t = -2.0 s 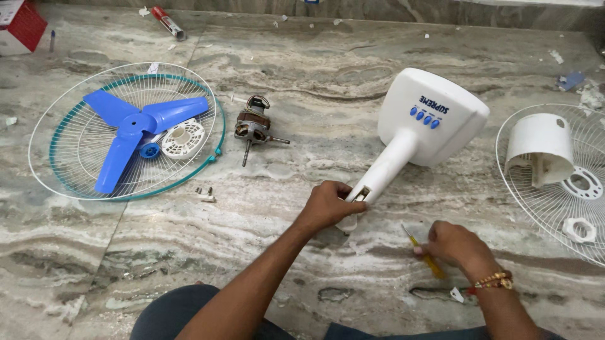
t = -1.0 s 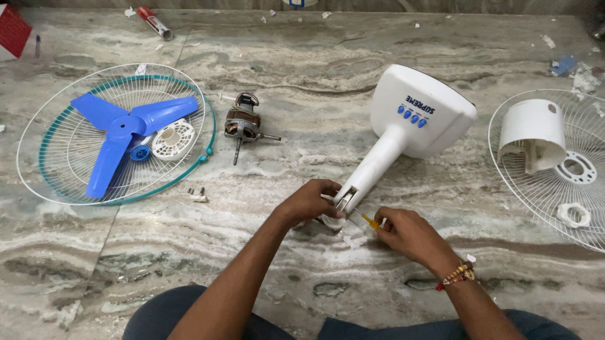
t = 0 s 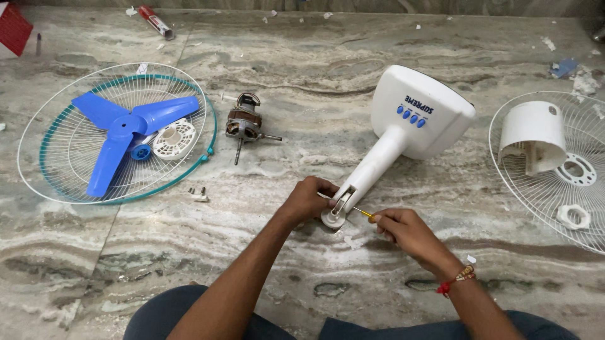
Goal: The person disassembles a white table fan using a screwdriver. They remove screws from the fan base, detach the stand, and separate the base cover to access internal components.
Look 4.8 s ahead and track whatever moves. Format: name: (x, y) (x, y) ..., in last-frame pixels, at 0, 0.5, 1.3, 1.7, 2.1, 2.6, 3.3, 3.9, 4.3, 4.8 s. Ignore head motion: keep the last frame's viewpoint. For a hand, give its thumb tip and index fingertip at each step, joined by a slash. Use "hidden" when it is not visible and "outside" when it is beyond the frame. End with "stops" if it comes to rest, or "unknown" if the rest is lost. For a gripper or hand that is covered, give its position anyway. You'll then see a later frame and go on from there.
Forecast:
yellow screwdriver: (372, 216) (372, 218) (409, 214) (361, 200) (345, 212) (352, 212) (378, 198) (386, 195) (393, 194) (387, 195)
metal pivot bolt: (325, 196) hidden hidden hidden hidden (314, 177) (294, 190) hidden hidden hidden
white neck bracket with metal linkage: (332, 218) (334, 220) (340, 228) stops
left hand: (336, 208)/(339, 193) (332, 202)/(338, 193) (334, 198)/(337, 193) (336, 200)/(338, 197) (342, 201)/(340, 197) (309, 175)/(310, 173) (287, 175)/(289, 177) (290, 208)/(290, 201) (271, 196)/(271, 191) (214, 191)/(200, 184)
right hand: (376, 217)/(369, 221) (379, 221)/(373, 229) (399, 217)/(414, 221) (370, 207)/(358, 167) (349, 216)/(339, 186) (350, 212)/(344, 193) (371, 196)/(371, 174) (377, 190)/(378, 179) (382, 190)/(383, 190) (379, 189)/(378, 191)

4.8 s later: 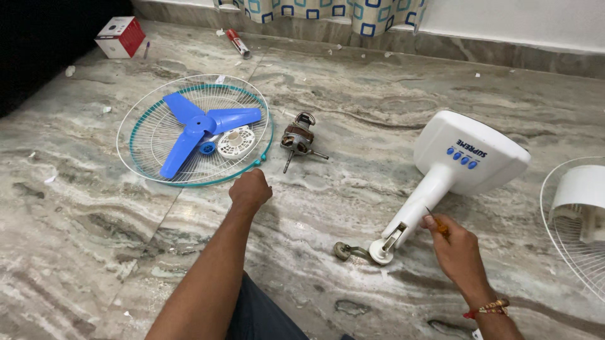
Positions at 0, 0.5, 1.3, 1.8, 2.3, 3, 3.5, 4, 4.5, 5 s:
white fan base with stand: (459, 161) (459, 161) (459, 161) (459, 161) (471, 159) (499, 182) (497, 192) (512, 196) (512, 197) (509, 193)
yellow screwdriver: (439, 225) (441, 224) (482, 240) (500, 279) stops
white neck bracket with metal linkage: (378, 252) (378, 252) (378, 252) (378, 252) (389, 254) (384, 228) (380, 211) (372, 207) (373, 213) (362, 196)
left hand: (269, 189)/(258, 181) (261, 192)/(258, 184) (360, 179)/(346, 166) (395, 201)/(371, 174) (410, 261)/(394, 204) (393, 222)/(408, 198) (381, 219)/(386, 191) (371, 226)/(365, 202) (360, 233)/(351, 216) (353, 208)/(337, 202)
right hand: (429, 219)/(426, 222) (429, 219)/(427, 228) (483, 247)/(490, 254) (497, 282)/(511, 277) (508, 200)/(554, 185) (529, 200)/(582, 199) (511, 226)/(543, 228) (511, 245)/(537, 246) (523, 231)/(575, 221) (513, 224)/(561, 214)

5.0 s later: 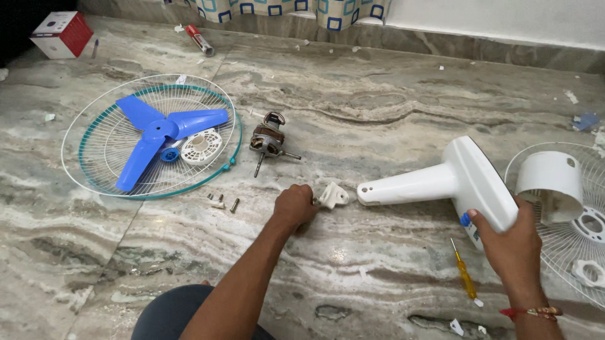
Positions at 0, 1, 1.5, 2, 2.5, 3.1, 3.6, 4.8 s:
white neck bracket with metal linkage: (331, 196) (324, 158) (324, 158) (324, 159) (327, 150) stops
left hand: (323, 209)/(306, 203) (294, 151)/(289, 146) (300, 204)/(298, 179) (297, 193)/(307, 179) (299, 182)/(306, 166) (294, 187)/(304, 161) (302, 190)/(306, 173) (323, 211)/(310, 174)
right hand: (472, 214)/(513, 201) (469, 213)/(510, 199) (473, 218)/(498, 200) (470, 218)/(496, 201) (468, 215)/(494, 198) (467, 219)/(496, 201) (465, 221)/(489, 209) (463, 225)/(490, 212)

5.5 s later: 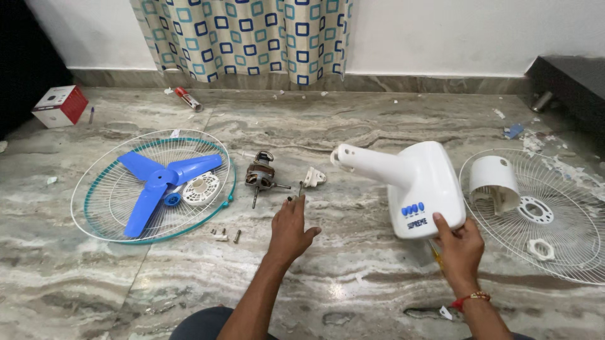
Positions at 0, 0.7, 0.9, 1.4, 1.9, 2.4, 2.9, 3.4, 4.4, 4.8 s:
white fan base with stand: (420, 185) (375, 206) (372, 205) stops
left hand: (319, 230)/(302, 195) (321, 236)/(305, 199) (322, 234)/(306, 199) (322, 234)/(307, 199) (351, 270)/(352, 232) (353, 263)/(351, 227) (353, 258)/(352, 225) (351, 249)/(344, 213) (309, 200)/(300, 188) (320, 204)/(314, 199)
right hand: (437, 217)/(443, 217) (399, 232)/(394, 237) (397, 232)/(398, 240) (408, 232)/(409, 234) (439, 222)/(436, 222) (505, 246)/(518, 229) (497, 256)/(484, 237) (486, 254)/(498, 247) (455, 226)/(437, 230) (445, 221)/(431, 224)

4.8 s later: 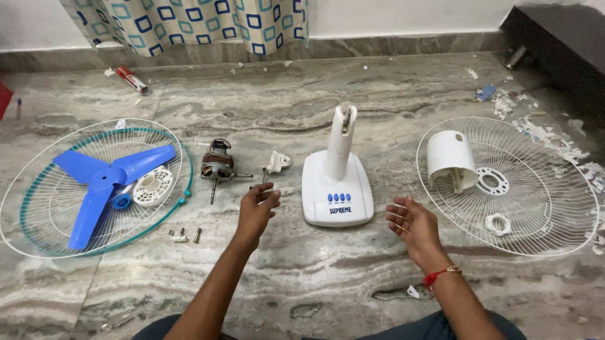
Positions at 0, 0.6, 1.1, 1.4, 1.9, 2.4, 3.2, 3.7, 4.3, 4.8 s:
white fan base with stand: (337, 180) (336, 181) (334, 183) (335, 182) (345, 177) (347, 174) (346, 151) (345, 149) (357, 166) (350, 182)
left hand: (278, 192)/(273, 185) (322, 217)/(300, 186) (320, 229)/(299, 195) (312, 229)/(301, 192) (314, 210)/(309, 184) (313, 189)/(303, 173) (306, 189)/(292, 162) (324, 167)/(300, 137) (338, 199)/(310, 154) (314, 203)/(292, 169)
right hand: (410, 197)/(397, 201) (371, 205)/(378, 199) (357, 217)/(362, 202) (357, 228)/(369, 191) (384, 204)/(384, 185) (382, 190)/(390, 176) (366, 189)/(384, 166) (360, 188)/(375, 163) (370, 201)/(388, 174) (377, 214)/(397, 188)

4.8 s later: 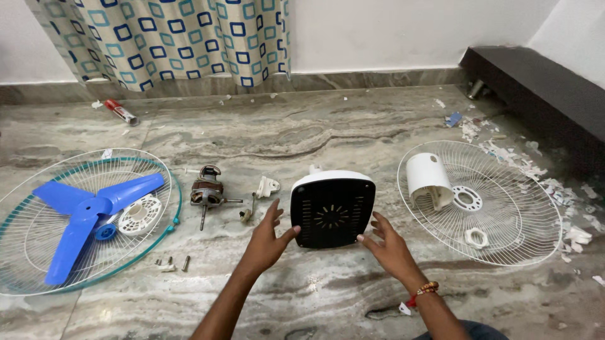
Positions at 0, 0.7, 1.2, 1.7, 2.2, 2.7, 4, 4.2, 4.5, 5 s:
white fan base with stand: (332, 208) (333, 208) (325, 209) (327, 210) (327, 210) (327, 210) (317, 233) (318, 233) (319, 231) (332, 215)
yellow screwdriver: (385, 257) (385, 257) (385, 257) (385, 257) (388, 261) (383, 245) (346, 206) (348, 205) (351, 207) (362, 205)
left hand: (299, 229)/(276, 198) (262, 201)/(266, 205) (255, 217)/(263, 207) (257, 201)/(273, 217) (275, 206)/(276, 202) (266, 205)/(271, 193) (312, 225)/(310, 211) (313, 225)/(312, 208) (312, 225)/(304, 208) (305, 231)/(296, 217)
right hand: (359, 238)/(375, 212) (351, 227)/(362, 211) (345, 230)/(353, 212) (366, 231)/(373, 223) (387, 263)/(406, 266) (387, 251)/(395, 246) (357, 219)/(359, 213) (359, 217)/(362, 212) (362, 216)/(364, 211) (371, 212)/(371, 202)

